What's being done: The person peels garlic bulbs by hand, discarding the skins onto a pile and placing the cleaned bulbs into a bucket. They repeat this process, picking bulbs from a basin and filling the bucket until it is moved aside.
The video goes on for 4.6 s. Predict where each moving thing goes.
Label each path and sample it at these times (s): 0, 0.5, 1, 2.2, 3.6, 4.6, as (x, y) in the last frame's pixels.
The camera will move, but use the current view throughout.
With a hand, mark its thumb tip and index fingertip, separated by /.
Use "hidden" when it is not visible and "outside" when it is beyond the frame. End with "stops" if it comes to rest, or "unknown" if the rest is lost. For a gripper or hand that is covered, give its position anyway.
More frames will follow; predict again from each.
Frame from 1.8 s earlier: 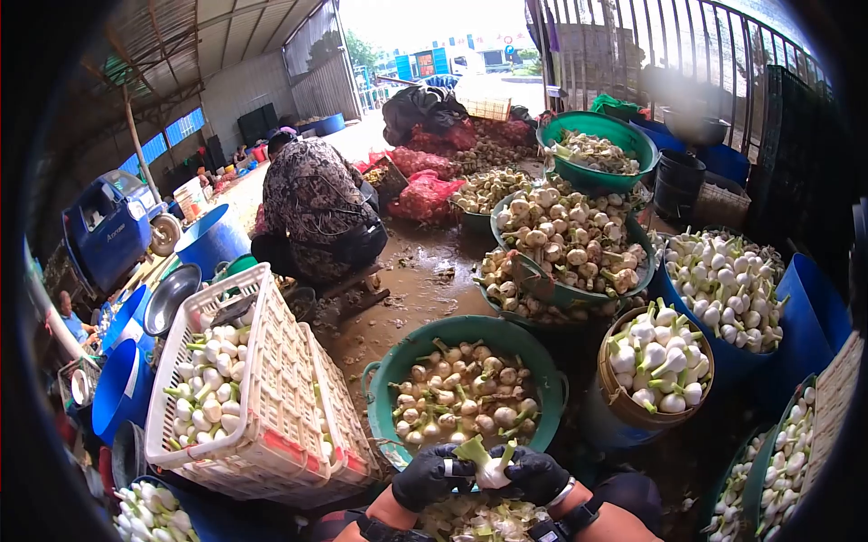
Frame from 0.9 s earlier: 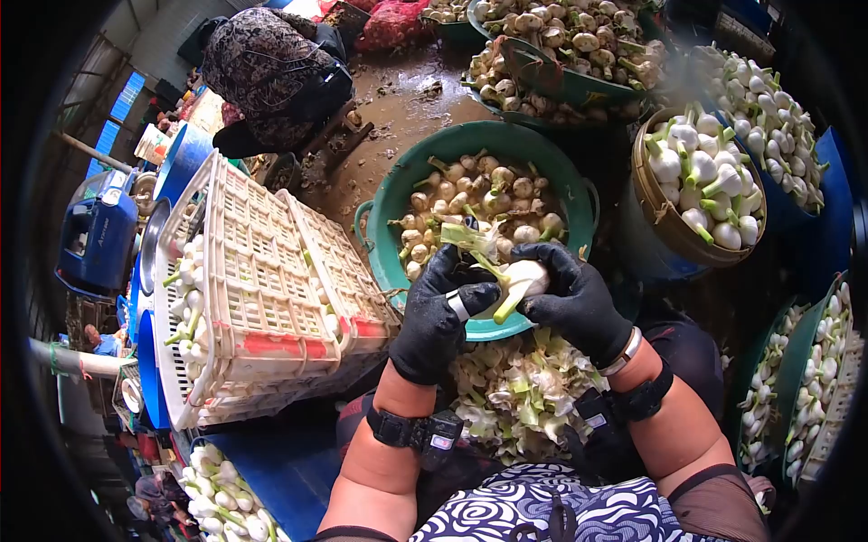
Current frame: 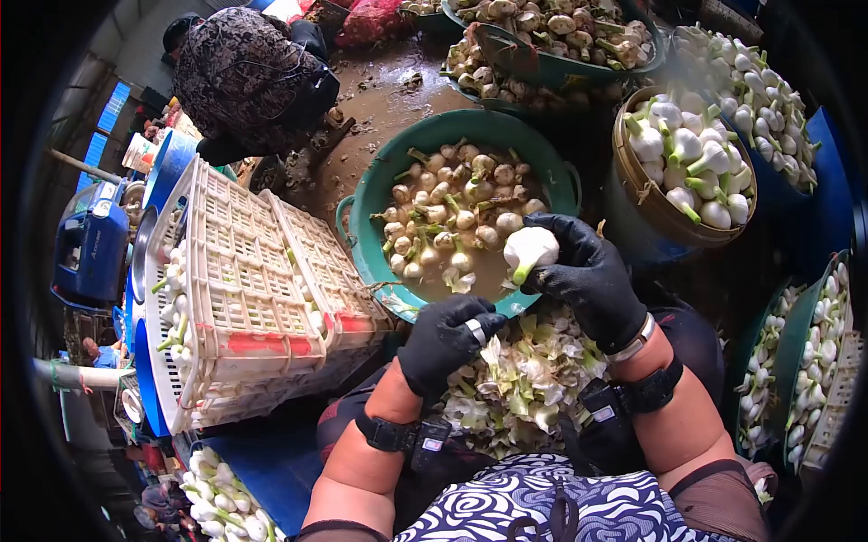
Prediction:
garlic bulb with green stem: (530, 249) (468, 287) (462, 308) (464, 254) (665, 180) (665, 180)
left hand: (501, 330)/(500, 310) (438, 287)/(443, 266) (441, 292)/(447, 277) (449, 262)/(457, 242) (473, 254)/(468, 258) (447, 274)/(458, 266)
right hand: (537, 276)/(530, 222) (490, 288)/(479, 256) (480, 324)/(488, 311) (557, 249)/(545, 261) (519, 340)/(518, 315) (479, 295)/(487, 242)

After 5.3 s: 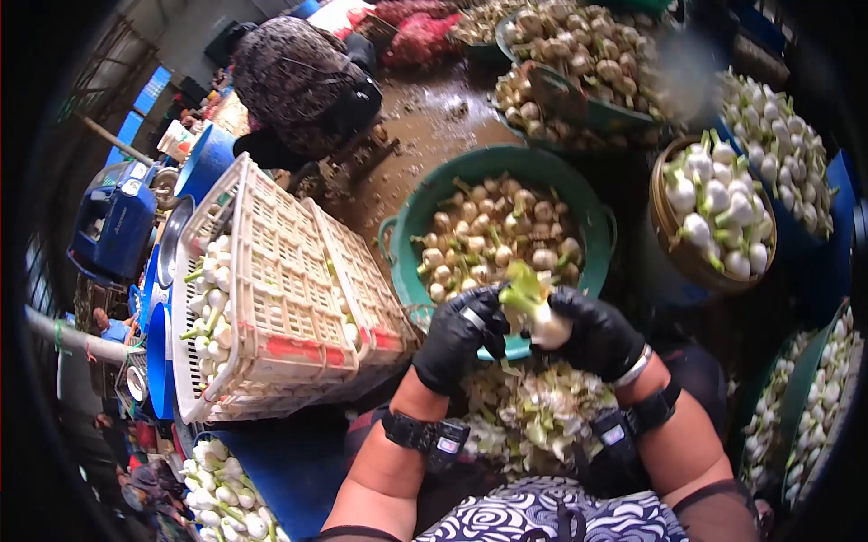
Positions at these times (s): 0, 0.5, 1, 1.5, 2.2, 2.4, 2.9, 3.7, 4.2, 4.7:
garlic bulb with green stem: (547, 325) (515, 323) (519, 294) (689, 176) (681, 194) stops
garlic bulb with green stem: hidden hidden hidden hidden hidden hidden (504, 296) (547, 304) (537, 317) (543, 319)
left hand: (499, 315)/(508, 300) (492, 298)/(500, 290) (500, 302)/(510, 280) (689, 173)/(696, 159) (533, 296)/(536, 280) (512, 319)/(506, 309) (509, 290)/(507, 287) (516, 301)/(525, 302) (511, 312)/(516, 301) (499, 329)/(509, 299)
right hand: (552, 313)/(529, 309) (543, 315)/(548, 312) (552, 323)/(552, 295) (703, 281)/(709, 259) (736, 267)/(737, 243) (725, 269)/(718, 244) (641, 250)/(634, 234) (542, 325)/(543, 273) (547, 306)/(533, 295) (552, 306)/(533, 301)

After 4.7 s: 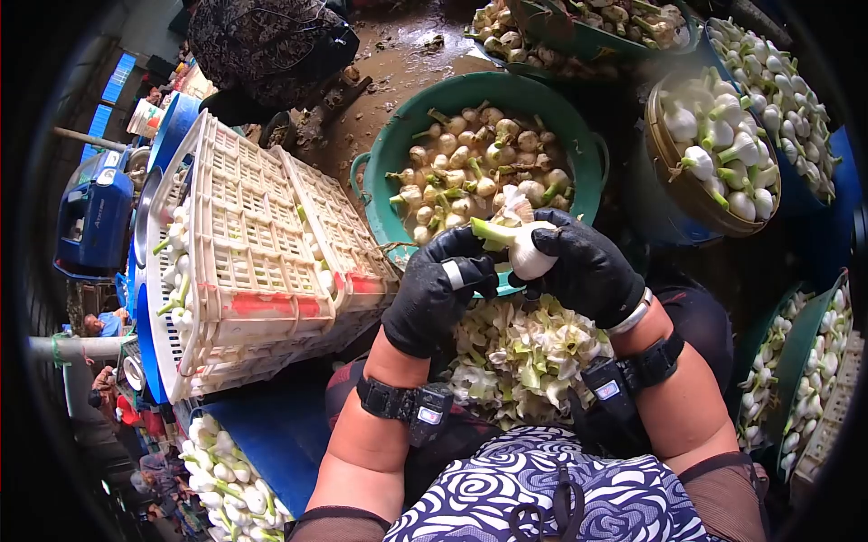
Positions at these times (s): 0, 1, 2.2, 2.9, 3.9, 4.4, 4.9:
garlic bulb with green stem: (532, 249) (454, 235) (505, 241) (515, 229) (516, 234) (516, 274) (554, 243)
left hand: (479, 263)/(491, 227) (400, 205)/(425, 192) (490, 250)/(482, 214) (526, 268)/(523, 253) (516, 261)/(508, 231) (494, 246)/(508, 224) (508, 229)/(522, 212)
right hand: (542, 233)/(519, 228) (523, 303)/(524, 292) (548, 276)/(550, 250) (558, 234)/(549, 223) (562, 238)/(554, 215) (551, 278)/(550, 270) (558, 276)/(550, 206)

